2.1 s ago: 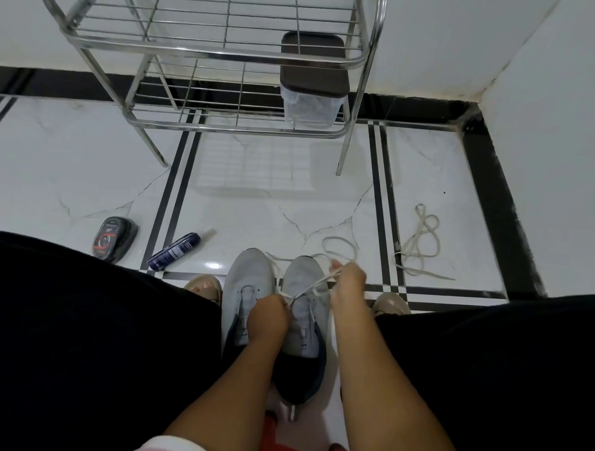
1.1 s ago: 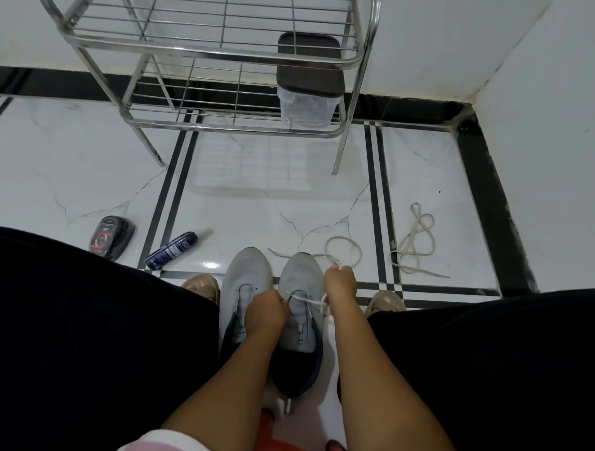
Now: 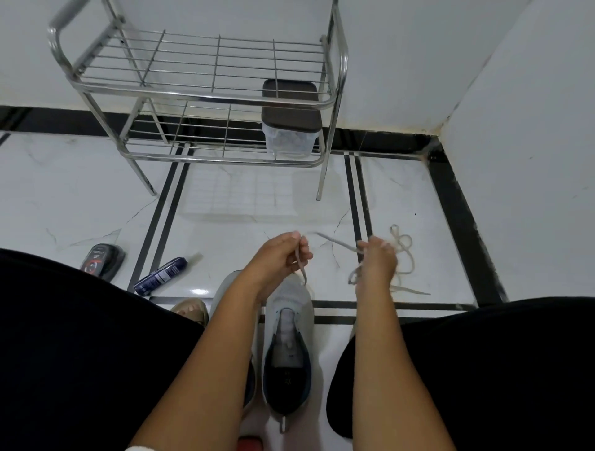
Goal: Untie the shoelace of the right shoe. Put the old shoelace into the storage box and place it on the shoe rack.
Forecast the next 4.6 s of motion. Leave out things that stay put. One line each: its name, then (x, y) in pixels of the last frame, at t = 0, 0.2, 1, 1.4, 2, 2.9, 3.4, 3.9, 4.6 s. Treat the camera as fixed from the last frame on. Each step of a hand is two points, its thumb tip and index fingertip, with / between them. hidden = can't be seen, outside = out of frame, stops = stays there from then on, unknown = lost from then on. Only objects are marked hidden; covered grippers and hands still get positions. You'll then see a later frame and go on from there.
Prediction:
gray sneaker (left shoe): (226, 293) (226, 293) (226, 293) (226, 293) (226, 330) (202, 240) (206, 261) stops
gray sneaker (right shoe): (287, 342) (287, 342) (291, 337) (290, 331) (285, 338) (255, 251) stops
white shoelace: (349, 248) (294, 276) (367, 270) (397, 268) (397, 273) stops
clear plastic storage box: (291, 138) (291, 138) (291, 138) (291, 138) (291, 138) (291, 138) (291, 138) (278, 157) (310, 258)
dark brown box lid: (291, 104) (291, 104) (291, 104) (291, 104) (291, 104) (291, 104) (287, 100) (266, 117) (333, 223)
cream shoelace bundle: hidden hidden hidden hidden hidden hidden hidden (277, 165) (309, 247)
left hand: (298, 233)/(307, 245) (279, 213)/(288, 213) (270, 297)/(275, 298) (273, 300)/(276, 297) (230, 341)/(222, 345) (217, 262)/(208, 247) (259, 307)/(248, 274) (252, 230)/(242, 215) (306, 246)/(291, 239)
right hand: (369, 240)/(360, 242) (287, 262)/(276, 272) (358, 270)/(359, 273) (383, 258)/(387, 259) (295, 363)/(304, 354) (272, 223)/(278, 215) (285, 136)/(279, 122) (296, 134)/(287, 131) (326, 252)/(334, 249)

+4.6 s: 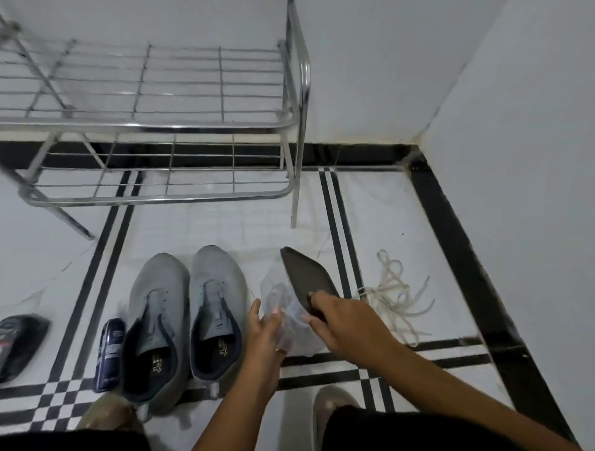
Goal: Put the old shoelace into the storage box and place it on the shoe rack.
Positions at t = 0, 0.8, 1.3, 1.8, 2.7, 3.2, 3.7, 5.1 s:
clear plastic storage box: (286, 312) (284, 331) (299, 315) (291, 310) (343, 309) stops
dark brown box lid: (309, 279) (314, 292) (328, 287) (358, 304) (410, 302) (410, 302) (410, 302) (376, 290)
cream shoelace bundle: (282, 305) (298, 308) (306, 309) (297, 305) (324, 302) (298, 300) (311, 321) (311, 321)
left hand: (278, 304)/(260, 292) (278, 314)/(290, 321) (278, 324)/(277, 343) (261, 332)/(255, 316) (274, 318)/(269, 304) (232, 318)/(228, 303) (285, 312)/(289, 299) (384, 319)/(390, 305)
right hand: (303, 316)/(313, 306) (296, 329)/(303, 316) (345, 310)/(339, 306) (367, 322)/(375, 319) (315, 318)/(325, 287) (295, 310)/(287, 305) (364, 278)/(359, 279) (385, 292)/(412, 279)

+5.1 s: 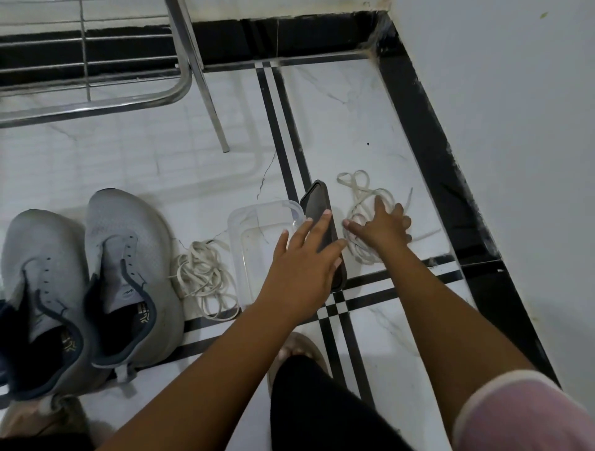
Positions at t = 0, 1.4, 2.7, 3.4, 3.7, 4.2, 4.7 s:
white shoelace: (370, 223) (274, 260) hidden hidden hidden hidden hidden
white shoelace: (361, 193) (272, 247) hidden hidden hidden hidden hidden
clear plastic storage box: (265, 249) (265, 249) (254, 285) (269, 274) (276, 287) (285, 286) (286, 288)
dark brown box lid: (321, 223) (345, 223) (268, 248) (273, 260) (278, 279) (286, 283) (286, 287)
left hand: (336, 257)/(345, 237) (231, 228)/(206, 199) (225, 246)/(242, 235) (244, 267)/(249, 246) (249, 286)/(247, 274) (250, 207)/(258, 234) (245, 213)/(257, 229)
right hand: (346, 218)/(378, 198) (293, 251)/(290, 247) (290, 233)/(298, 211) (315, 257)/(319, 229) (317, 269)/(321, 240) (287, 200)/(293, 225) (283, 199)/(298, 223)

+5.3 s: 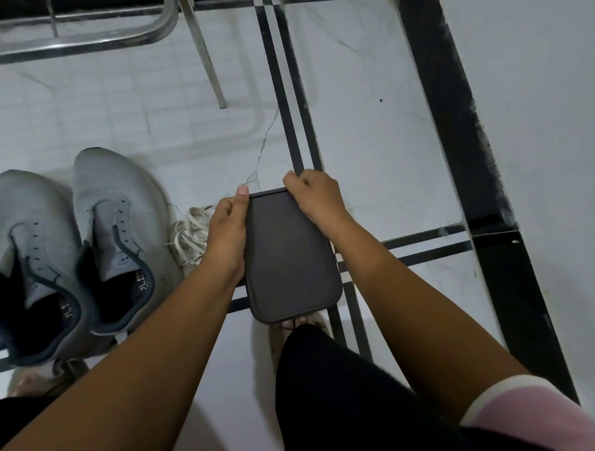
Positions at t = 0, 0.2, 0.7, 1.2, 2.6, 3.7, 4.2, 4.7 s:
clear plastic storage box: (291, 259) (292, 258) (283, 258) (285, 256) (178, 202) outside outside outside
dark brown box lid: (291, 256) (292, 256) (283, 250) (285, 254) (171, 184) outside outside outside
left hand: (244, 184)/(252, 202) (239, 186)/(251, 198) (276, 260)/(257, 262) (232, 215)/(247, 229) (122, 246)/(138, 236) outside outside (43, 204)/(52, 211)
right hand: (289, 173)/(307, 192) (290, 165)/(300, 193) (305, 239)/(324, 222) (321, 194)/(308, 212) (248, 221)/(240, 231) outside outside (166, 212)/(166, 190)

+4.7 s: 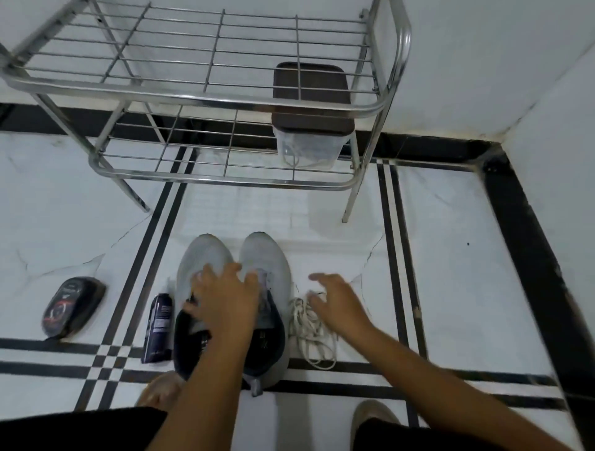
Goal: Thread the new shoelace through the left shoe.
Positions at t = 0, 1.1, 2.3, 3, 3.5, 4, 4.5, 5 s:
gray sneaker (left shoe): (198, 284) (280, 326) (253, 438) (253, 438) (253, 438) (257, 416) (261, 442) (257, 432)
cream shoelace bundle: (312, 330) (410, 334) outside (395, 378) (353, 400) (389, 373) (371, 351) (362, 339)
left hand: (250, 267)/(242, 270) (297, 376)/(296, 361) (328, 315)/(347, 295) (224, 311)/(257, 299) (255, 324)/(251, 298) outside/(257, 442) (260, 395)/(245, 390) (249, 390)/(245, 404)
right hand: (309, 291)/(308, 274) (419, 320)/(418, 331) (447, 338)/(405, 273) (389, 304)/(384, 287) (339, 277)/(332, 283) (335, 333)/(325, 337) (264, 371)/(262, 377) (271, 383)/(269, 386)

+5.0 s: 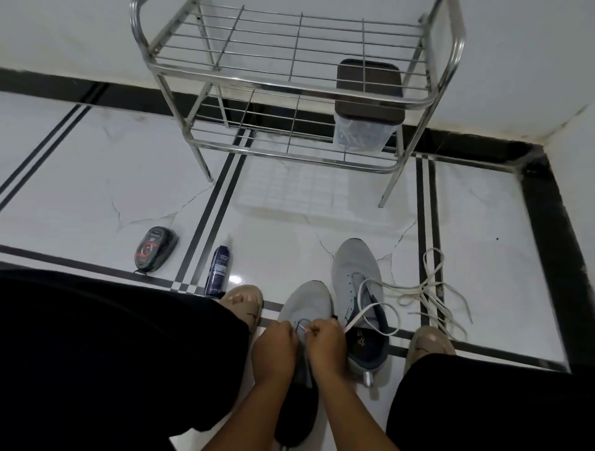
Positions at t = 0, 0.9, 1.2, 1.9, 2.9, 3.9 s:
gray sneaker (left shoe): (300, 353) (302, 360) (302, 364) (304, 366) (313, 371) (315, 373)
cream shoelace bundle: (390, 299) (391, 299) (391, 299) (390, 299) (340, 315) (345, 306)
left hand: (294, 326)/(289, 337) (294, 333)/(295, 344) (294, 332)/(296, 341) (296, 330)/(299, 337) (255, 296)/(263, 292) (250, 272)/(244, 273)
right hand: (310, 325)/(307, 328) (309, 329)/(301, 333) (306, 334)/(303, 336) (313, 336)/(310, 336) (336, 354)/(343, 355) (341, 361)/(344, 357)

